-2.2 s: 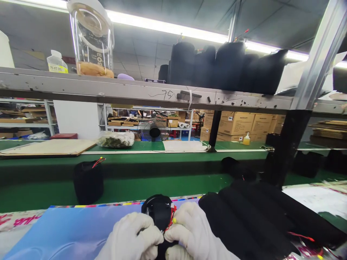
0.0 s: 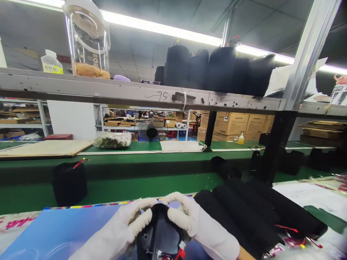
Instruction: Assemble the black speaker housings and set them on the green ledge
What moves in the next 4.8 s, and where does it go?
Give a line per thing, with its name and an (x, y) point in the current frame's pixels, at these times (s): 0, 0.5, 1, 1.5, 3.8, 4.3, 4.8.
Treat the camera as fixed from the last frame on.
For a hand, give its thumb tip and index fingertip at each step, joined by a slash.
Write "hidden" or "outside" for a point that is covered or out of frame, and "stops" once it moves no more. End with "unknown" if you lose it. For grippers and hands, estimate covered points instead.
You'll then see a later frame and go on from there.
black speaker housing with red wires: (160, 237) (161, 250) (160, 255) (159, 250) (160, 239) (157, 249) (148, 182)
left hand: (156, 211)/(161, 206) (156, 221)/(166, 220) (163, 222)/(163, 238) (157, 226)/(166, 219) unknown
right hand: (164, 209)/(164, 209) (174, 228)/(162, 227) (170, 232)/(163, 244) (177, 254)/outside (175, 258)/(177, 250) outside/(153, 213) (147, 183)/(160, 157)

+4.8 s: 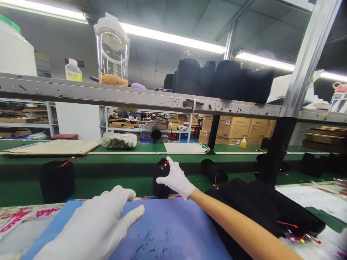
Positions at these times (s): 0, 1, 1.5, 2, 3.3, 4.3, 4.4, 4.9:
black speaker housing with red wires: (162, 179) (160, 171) stops
black speaker housing with red wires: (225, 225) (198, 220) (173, 219) (173, 221) (174, 220) (172, 223) (172, 223) (161, 210)
left hand: (132, 211)/(132, 201) (168, 214)/(159, 185) unknown
right hand: (158, 181)/(168, 157) (185, 212)/(185, 182) (184, 204)/(169, 199) (182, 197)/(165, 197) (176, 194)/(164, 198) (182, 201)/(166, 196) (180, 204)/(167, 193) (183, 198)/(182, 177)

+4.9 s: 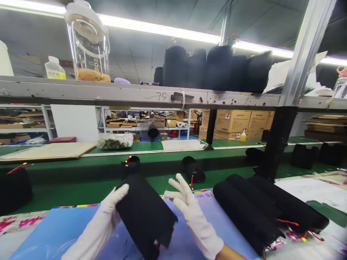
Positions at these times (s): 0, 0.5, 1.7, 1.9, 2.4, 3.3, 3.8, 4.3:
black speaker housing with red wires: (145, 214) (157, 223) (150, 231) (149, 228) (148, 228) stops
right hand: (172, 200)/(174, 176) (164, 194)/(157, 187) (160, 207)/(156, 204) (158, 202)/(156, 201) (154, 201)/(149, 205) (151, 205)/(151, 208) (153, 205)/(155, 207) (180, 165)/(174, 174)

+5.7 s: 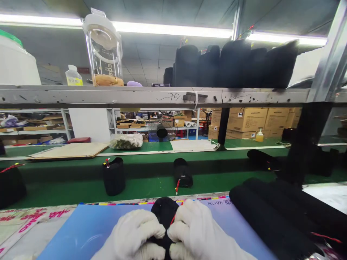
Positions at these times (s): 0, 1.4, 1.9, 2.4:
left hand: (166, 241)/(157, 240) (161, 246)/(158, 235) (143, 206)/(146, 197) (160, 204)/(157, 209)
right hand: (163, 237)/(175, 237) (177, 225)/(178, 213) (180, 218)/(168, 216) (172, 224)/(167, 230)

